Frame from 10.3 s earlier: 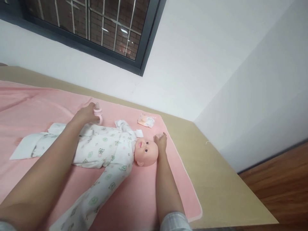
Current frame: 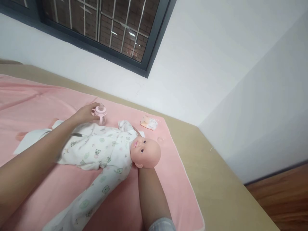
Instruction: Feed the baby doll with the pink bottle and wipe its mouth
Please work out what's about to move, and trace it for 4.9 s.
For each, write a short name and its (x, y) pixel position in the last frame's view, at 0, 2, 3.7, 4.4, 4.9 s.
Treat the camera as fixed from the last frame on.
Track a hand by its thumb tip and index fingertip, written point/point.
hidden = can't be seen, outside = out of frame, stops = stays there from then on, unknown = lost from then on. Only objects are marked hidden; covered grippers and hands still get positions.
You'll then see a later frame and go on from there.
folded white wipe: (142, 133) hidden (146, 133) (137, 136) (137, 143)
left hand: (102, 114)/(101, 107) (159, 136)/(152, 141) (149, 128)/(147, 125) (142, 139)/(135, 139) (139, 149)/(134, 146)

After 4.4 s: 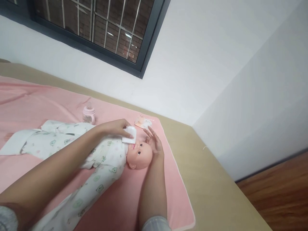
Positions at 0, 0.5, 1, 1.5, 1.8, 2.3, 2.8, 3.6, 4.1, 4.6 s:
folded white wipe: (129, 135) (129, 141) (129, 141) (131, 138) (133, 137) (133, 140) (135, 138) (130, 143) (131, 139) (134, 137)
left hand: (134, 138)/(127, 138) (132, 148)/(127, 145) (129, 145)/(127, 143) (131, 140)/(126, 139) (133, 141)/(128, 140) (134, 143)/(129, 142) (135, 141)/(131, 142) (130, 147)/(127, 146) (129, 142)/(127, 141) (132, 140)/(133, 141)
right hand: (153, 132)/(148, 127) (146, 133)/(144, 130) stops

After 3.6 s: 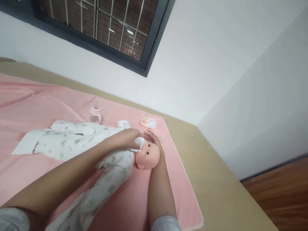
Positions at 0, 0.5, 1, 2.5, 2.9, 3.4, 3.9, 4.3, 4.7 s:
folded white wipe: (138, 144) (139, 139) (142, 137) (139, 145) (138, 143) (138, 140) (142, 137) (141, 142) (143, 140)
left hand: (138, 148)/(136, 146) (137, 142)/(135, 142) (140, 140)/(140, 141) (139, 147)/(139, 148) (137, 146)/(136, 147) (138, 142)/(136, 142) (141, 140)/(141, 141) (143, 147)/(141, 147) (143, 143)/(142, 143)

